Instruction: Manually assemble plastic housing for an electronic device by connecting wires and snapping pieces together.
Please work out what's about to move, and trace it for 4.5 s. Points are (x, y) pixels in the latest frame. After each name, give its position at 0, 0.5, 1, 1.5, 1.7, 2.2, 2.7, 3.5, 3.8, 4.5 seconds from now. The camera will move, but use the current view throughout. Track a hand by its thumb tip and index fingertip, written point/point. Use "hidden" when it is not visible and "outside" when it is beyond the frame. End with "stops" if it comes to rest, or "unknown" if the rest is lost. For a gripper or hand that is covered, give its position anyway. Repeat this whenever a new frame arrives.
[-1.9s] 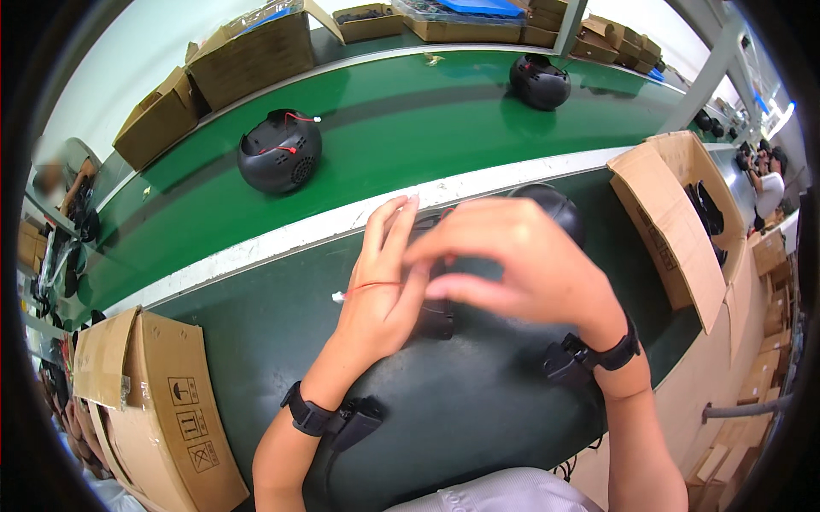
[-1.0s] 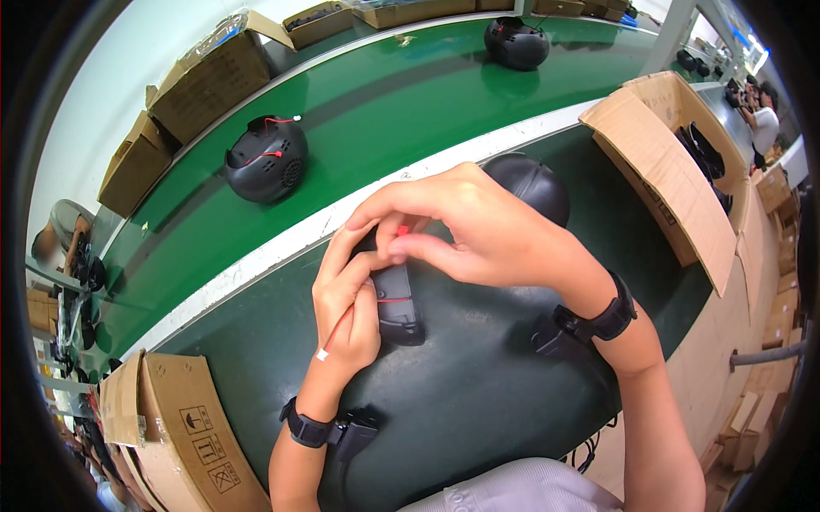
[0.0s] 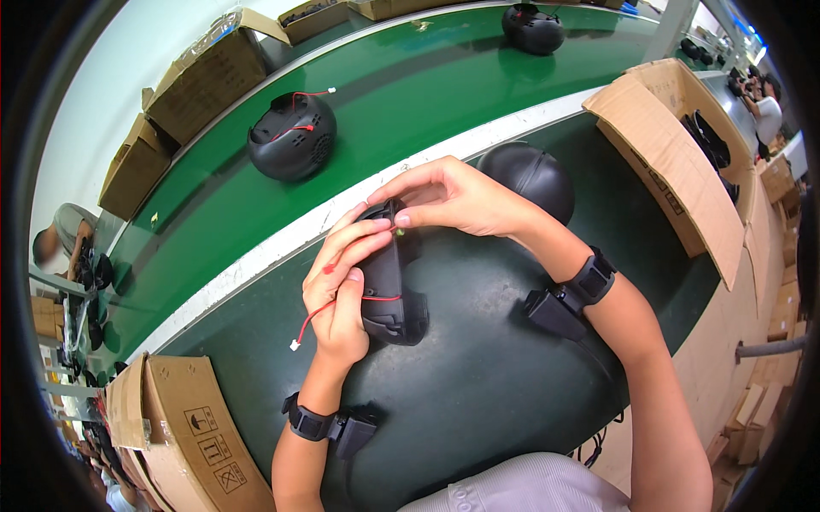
black housing half with red wires: (387, 275) (388, 277) (389, 277) (388, 277) (387, 276) (385, 274) (394, 273) (395, 272) (405, 279) (428, 295)
black housing half shell: (529, 179) (529, 179) (529, 179) (529, 179) (529, 179) (529, 179) (511, 178) (495, 269) (516, 268) (483, 290)
left hand: (359, 268)/(390, 244) (362, 270)/(389, 242) (364, 269)/(390, 246) (363, 267)/(387, 245) (359, 267)/(385, 244) (351, 268)/(371, 235) (362, 276)/(382, 241) (363, 274)/(382, 238) (378, 279)/(397, 245) (412, 299)/(427, 264)
right hand: (396, 223)/(369, 202) (399, 228)/(372, 204) (400, 224)/(372, 202) (403, 238)/(369, 204) (398, 230)/(368, 203) (386, 226)/(368, 198) (504, 206)/(529, 138) (514, 306)/(500, 216) (531, 244)/(502, 197) (488, 266)/(446, 213)

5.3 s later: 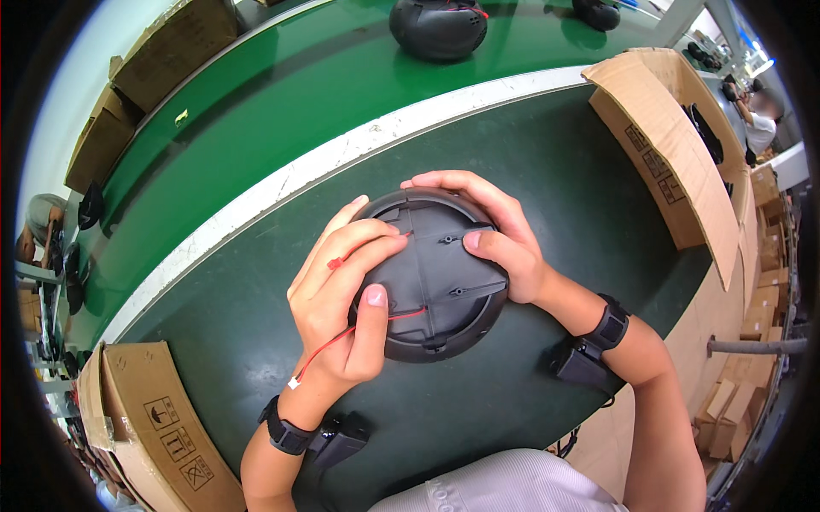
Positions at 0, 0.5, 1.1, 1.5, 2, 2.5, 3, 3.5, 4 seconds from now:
black housing half with red wires: (397, 278) (401, 281) (381, 290) (385, 211) (376, 224) (380, 222) (379, 221) (378, 219) (377, 225)
black housing half shell: (461, 273) (465, 276) (449, 280) (450, 238) (440, 258) stops
left hand: (380, 287)/(398, 241) (391, 297)/(406, 243) (409, 352)/(359, 209) (434, 326)/(329, 182) (443, 323)/(330, 183) (444, 313)/(336, 181) unknown
right hand: (468, 243)/(421, 181) (467, 152)/(404, 184) (453, 209)/(377, 197) (493, 196)/(445, 130) (468, 201)/(439, 144) (448, 216)/(460, 196) (445, 193)/(451, 184) (469, 194)/(456, 160) (477, 175)/(407, 143)

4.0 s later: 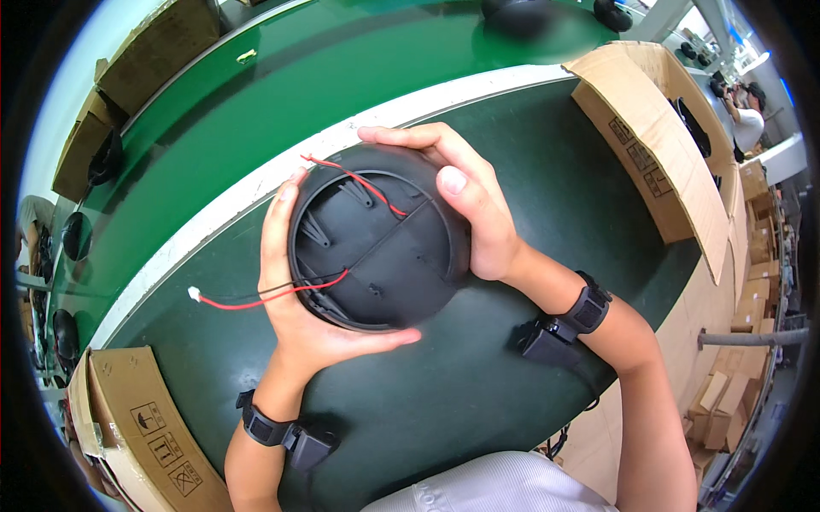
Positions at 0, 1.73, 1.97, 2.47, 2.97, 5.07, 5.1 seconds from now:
black housing half with red wires: (348, 224) (367, 219) (404, 212) (397, 192) (323, 36) outside outside
black housing half shell: (413, 260) (441, 251) (491, 262) (476, 211) (360, 40) outside outside
black curved half shell: (106, 157) (106, 157) (106, 157) (106, 157) (106, 157) (135, 118) (129, 96)
left hand: (417, 330)/(290, 179) (418, 340)/(284, 179) (414, 349)/(274, 185) (414, 339)/(279, 183) (273, 303)/(263, 205) (338, 217)/(345, 224) (328, 217)/(337, 225)
right hand: (449, 170)/(380, 139) (469, 146)/(405, 140) (463, 159)/(419, 165) (476, 133)/(429, 132) (392, 10)/(386, 11) (265, 66)/(267, 52) (282, 54)/(284, 39)

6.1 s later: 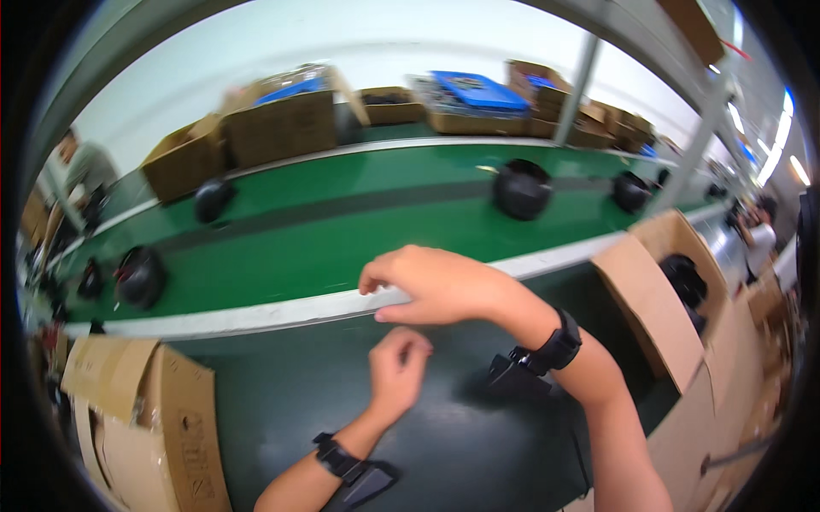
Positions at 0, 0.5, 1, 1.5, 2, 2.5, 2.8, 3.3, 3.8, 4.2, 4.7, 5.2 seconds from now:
black housing half shell: (213, 198) (213, 198) (200, 207) (257, 181) (259, 218) (283, 269) (302, 257) (428, 362) (428, 354) (417, 366) (419, 365) (387, 374)
left hand: (420, 343)/(423, 349) (452, 339)/(448, 337) (455, 340)/(449, 343) (457, 342)/(451, 346) (454, 368)/(448, 347) (450, 364)/(451, 354) (460, 377)/(460, 373) (422, 378)/(406, 385) (365, 338)/(364, 367) (362, 338)/(363, 369) (401, 352)/(409, 326) (376, 341)/(382, 341)
right hand: (380, 305)/(370, 279) (221, 233)/(213, 209) (227, 224)/(219, 196) (274, 183)/(284, 156) (261, 209)/(277, 192) (285, 250)/(284, 234) (312, 217)/(309, 206) (440, 371)/(414, 338) (445, 369)/(424, 341) (435, 374)/(414, 346) (433, 367)/(422, 337) (410, 385)/(403, 355)

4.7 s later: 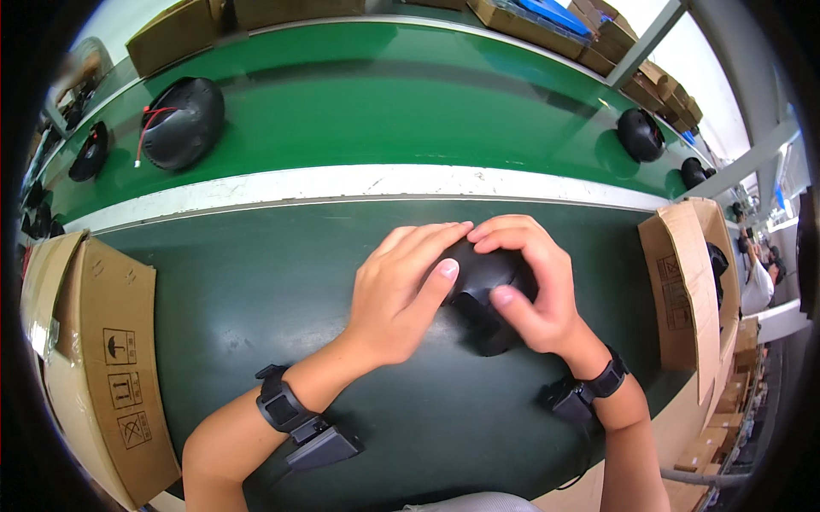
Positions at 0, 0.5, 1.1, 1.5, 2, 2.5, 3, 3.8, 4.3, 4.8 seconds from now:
black housing half shell: (487, 288) (457, 278) (445, 284) (445, 289) (440, 290) (441, 288) (439, 292) (515, 239) stops
black housing half with red wires: (88, 152) (88, 152) (88, 152) (88, 152) (88, 152) (88, 152) (88, 152) (88, 152) (168, 117) (144, 180)
left hand: (450, 263)/(462, 228) (408, 242)/(414, 243) (419, 239)/(422, 227) (437, 264)/(448, 234) (391, 215)/(406, 230) (393, 213)/(392, 233) (391, 218)/(393, 235) (389, 220)/(392, 236) (431, 225)/(422, 238) (396, 223)/(398, 210)
right hand: (494, 292)/(485, 247) (449, 311)/(446, 267) (437, 325)/(422, 275) (433, 336)/(421, 282) (436, 341)/(424, 280) (440, 338)/(434, 275) (435, 340)/(424, 283) (174, 290)/(139, 220) (156, 150)/(152, 140) (179, 230)/(180, 201)

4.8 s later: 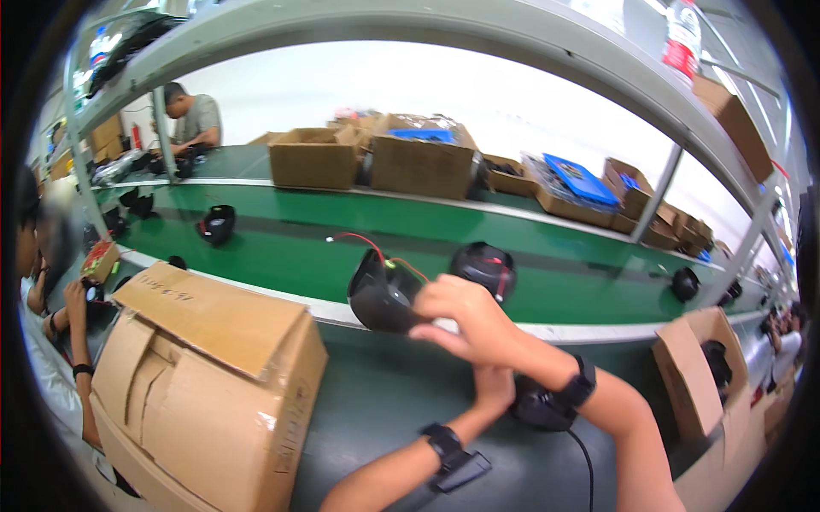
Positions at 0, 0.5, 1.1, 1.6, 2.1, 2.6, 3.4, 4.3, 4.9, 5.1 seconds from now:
black housing half with red wires: (384, 294) (476, 385) (512, 382) (511, 385) (507, 386) (509, 384) (517, 385) (523, 388) stops
left hand: (515, 357)/(514, 349) (445, 337)/(454, 338) (500, 350)/(496, 333) (511, 407)/(501, 389) (513, 416)/(504, 390) (510, 413)/(507, 391) (520, 395)/(526, 374) (524, 395)/(525, 375) (525, 392)/(526, 379) (521, 390)/(518, 375)
right hand: (416, 336)/(424, 318) (488, 431)/(495, 419) (540, 396)/(532, 378) (515, 376)/(512, 367) (530, 399)/(536, 394) (534, 398)/(539, 392) (538, 369)/(546, 346) (546, 377)/(552, 371) (564, 373)/(536, 340) (555, 385)/(535, 345)

